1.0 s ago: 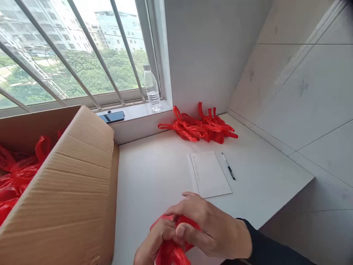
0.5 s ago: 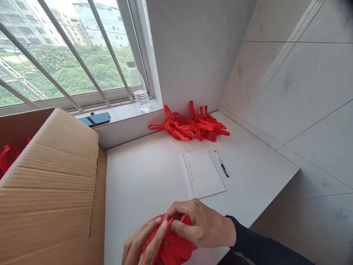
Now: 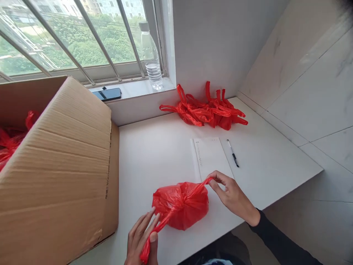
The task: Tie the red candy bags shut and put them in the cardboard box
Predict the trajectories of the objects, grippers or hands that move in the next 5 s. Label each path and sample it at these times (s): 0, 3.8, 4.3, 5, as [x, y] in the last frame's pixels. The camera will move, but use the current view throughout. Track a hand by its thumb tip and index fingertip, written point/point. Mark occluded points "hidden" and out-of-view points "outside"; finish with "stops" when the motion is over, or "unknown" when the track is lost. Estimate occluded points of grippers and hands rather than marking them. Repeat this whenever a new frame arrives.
red plastic candy bag: [186, 114] [186, 114] [179, 115] [174, 206]
right hand: [209, 178]/[207, 184] [198, 172]/[193, 173] [175, 126]/[176, 121] [191, 191]/[187, 191]

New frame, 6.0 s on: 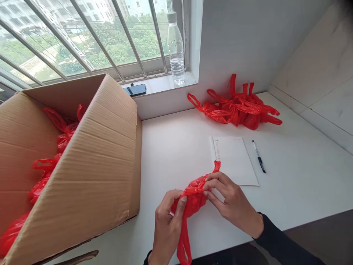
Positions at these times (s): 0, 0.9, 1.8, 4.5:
red plastic candy bag: [194, 196] [189, 195] [190, 199] [198, 235]
left hand: [184, 198]/[190, 198] [175, 204]/[179, 200] [166, 208]/[170, 200] unknown
right hand: [210, 190]/[205, 191] [212, 188]/[211, 190] [218, 192]/[213, 181] [205, 223]/[198, 229]

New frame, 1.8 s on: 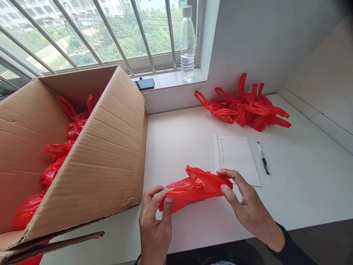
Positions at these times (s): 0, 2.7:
red plastic candy bag: [194, 190] [199, 224]
right hand: [221, 186]/[216, 176] [206, 215]/[198, 220]

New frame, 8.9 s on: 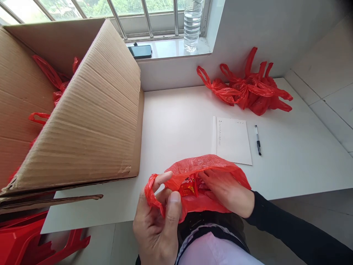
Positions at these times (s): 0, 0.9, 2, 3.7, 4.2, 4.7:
red plastic candy bag: [199, 185] [201, 185] [198, 188] hidden [188, 206] [206, 196]

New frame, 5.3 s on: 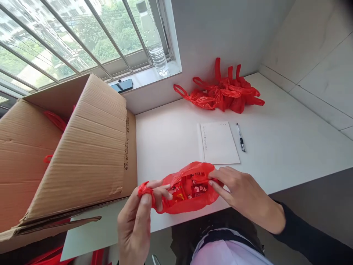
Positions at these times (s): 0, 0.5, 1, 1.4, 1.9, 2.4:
red plastic candy bag: [189, 189] [184, 180] [180, 171] [167, 177] [167, 184] [160, 183]
left hand: [146, 194]/[157, 183] [157, 188]/[167, 178] [154, 177]/[163, 167] [168, 177]/[174, 188] [166, 171]/[171, 165] [181, 182]/[177, 193]

